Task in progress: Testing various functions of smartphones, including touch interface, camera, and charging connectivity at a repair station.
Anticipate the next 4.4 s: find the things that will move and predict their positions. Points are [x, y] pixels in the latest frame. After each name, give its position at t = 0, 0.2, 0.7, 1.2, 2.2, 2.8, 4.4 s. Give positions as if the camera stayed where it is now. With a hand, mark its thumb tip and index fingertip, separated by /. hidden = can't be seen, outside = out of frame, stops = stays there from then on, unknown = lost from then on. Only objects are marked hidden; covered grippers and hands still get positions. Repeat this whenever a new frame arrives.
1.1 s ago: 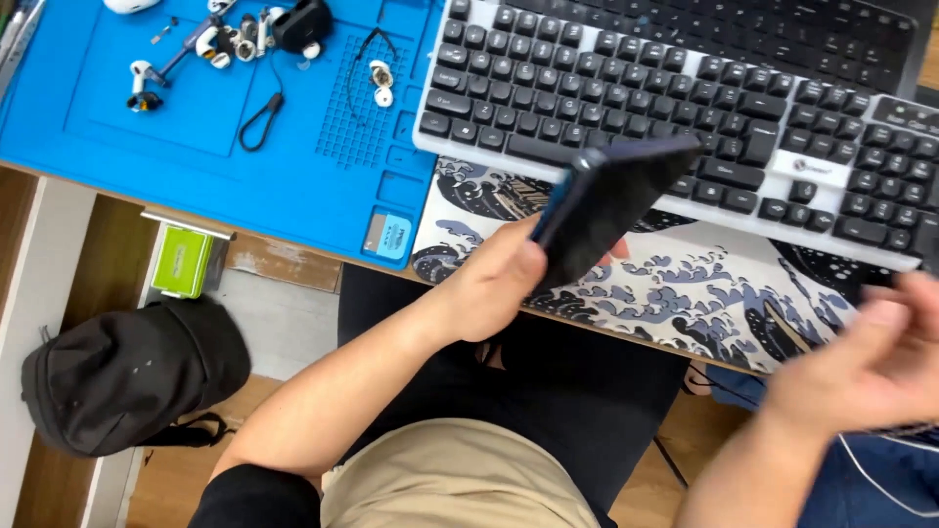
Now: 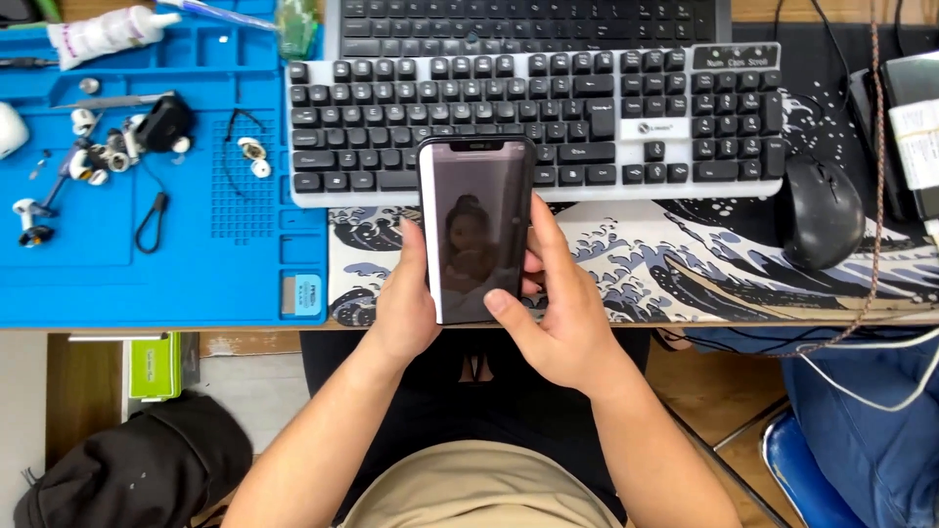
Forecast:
blue iPhone with a white stripe on its screen: [477, 230] [482, 224] [484, 228] [482, 231] [440, 231] [372, 232] [505, 288]
black smartphone with a white label on its back: hidden hidden hidden hidden [657, 258] [657, 258] [636, 323]
left hand: [407, 224]/[477, 226] [411, 217]/[490, 222] [415, 221]/[499, 228] [415, 224]/[509, 236] [381, 227]/[438, 213] [318, 248]/[413, 215] [450, 326]/[468, 273]
right hand: [494, 291]/[534, 196] [488, 291]/[529, 195] [494, 288]/[526, 202] [496, 289]/[522, 204] [493, 311]/[511, 209] [557, 365]/[560, 331] [672, 304]/[659, 242]

